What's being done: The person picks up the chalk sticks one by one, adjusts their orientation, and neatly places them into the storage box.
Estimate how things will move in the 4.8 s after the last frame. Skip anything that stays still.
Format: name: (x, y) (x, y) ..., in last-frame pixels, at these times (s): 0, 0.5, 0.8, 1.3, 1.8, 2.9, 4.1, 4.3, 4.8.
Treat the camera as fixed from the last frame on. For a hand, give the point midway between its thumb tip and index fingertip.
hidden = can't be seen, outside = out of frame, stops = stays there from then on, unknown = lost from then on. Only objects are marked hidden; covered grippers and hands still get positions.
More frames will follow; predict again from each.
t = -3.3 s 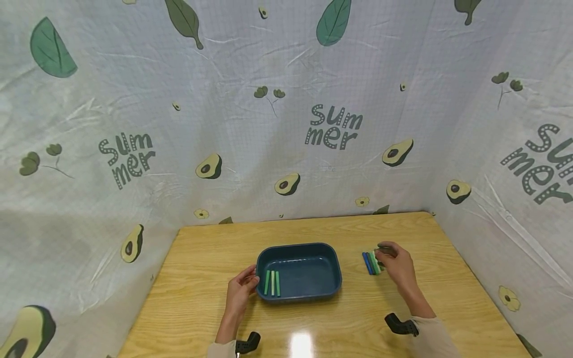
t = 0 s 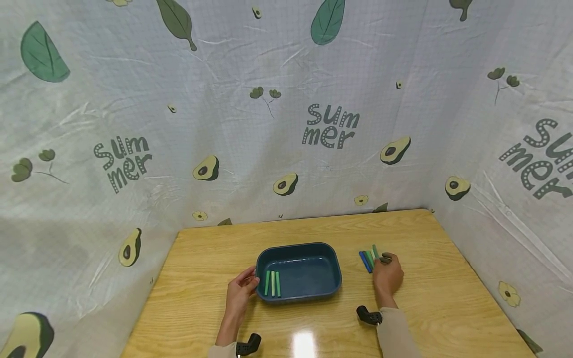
muted green chalk stick: (376, 255) (383, 256) (384, 257) (383, 258) (370, 257) (346, 254) (305, 262) (302, 264) (292, 274)
right hand: (377, 256) (384, 257) (384, 259) (380, 258) (367, 257) (344, 246) (303, 255) (300, 257) (289, 267)

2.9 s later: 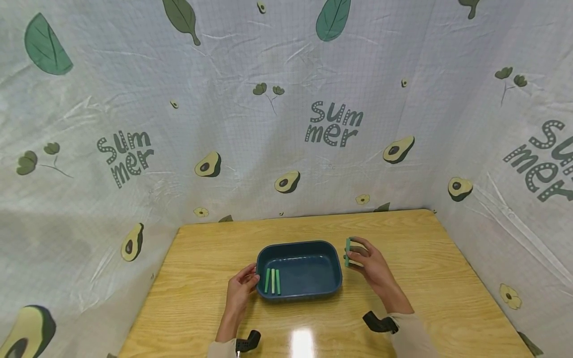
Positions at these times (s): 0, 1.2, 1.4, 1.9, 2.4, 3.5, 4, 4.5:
muted green chalk stick: (347, 253) (306, 261) (303, 263) (293, 272) (287, 277) (281, 282) stops
right hand: (346, 245) (304, 253) (301, 255) (289, 265) (285, 271) (314, 253) (345, 247) (366, 243)

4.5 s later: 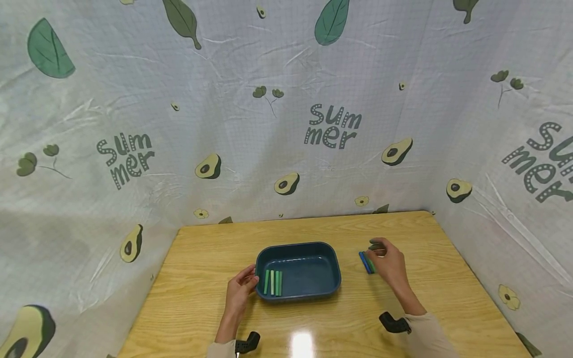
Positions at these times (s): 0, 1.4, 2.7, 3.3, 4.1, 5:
pale yellow-green chalk stick: (375, 260) (375, 260) (372, 258) (377, 258) (377, 256) (364, 253)
right hand: (365, 245) (376, 257) (373, 258) (377, 258) (375, 254) (363, 247)

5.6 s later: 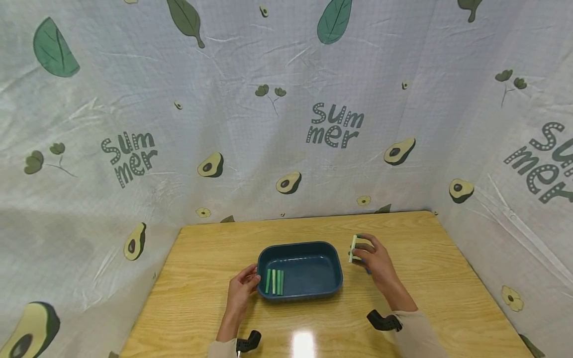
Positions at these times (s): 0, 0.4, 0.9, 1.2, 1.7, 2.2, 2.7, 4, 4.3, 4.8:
pale yellow-green chalk stick: (353, 249) (335, 249) (315, 253) (305, 259) (296, 266) (291, 273) (290, 277) (297, 279) stops
right hand: (352, 242) (333, 242) (314, 246) (304, 251) (294, 258) (288, 266) (288, 270) (322, 248) (340, 244) (362, 243)

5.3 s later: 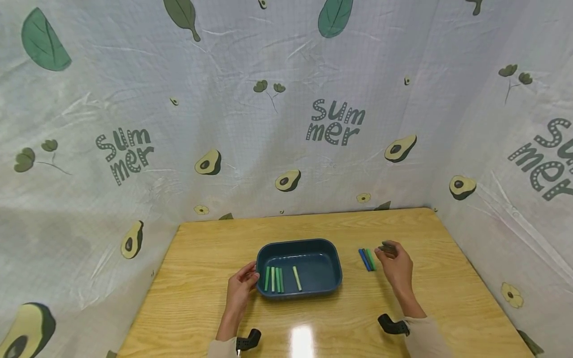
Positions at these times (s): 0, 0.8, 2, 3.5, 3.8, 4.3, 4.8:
right hand: (376, 245) (377, 254) (370, 258) (375, 256) (378, 256) (376, 255) (371, 246)

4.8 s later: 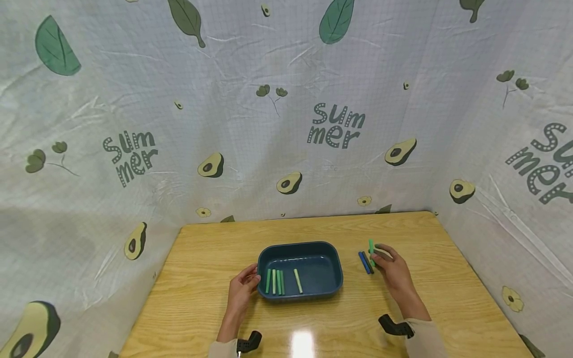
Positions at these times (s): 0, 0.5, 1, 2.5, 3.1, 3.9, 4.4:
bright green chalk stick: (372, 253) (359, 247) (341, 248) (300, 265) (294, 273) (286, 281) (286, 281)
right hand: (371, 248) (358, 241) (340, 242) (297, 258) (290, 266) (293, 262) (317, 246)

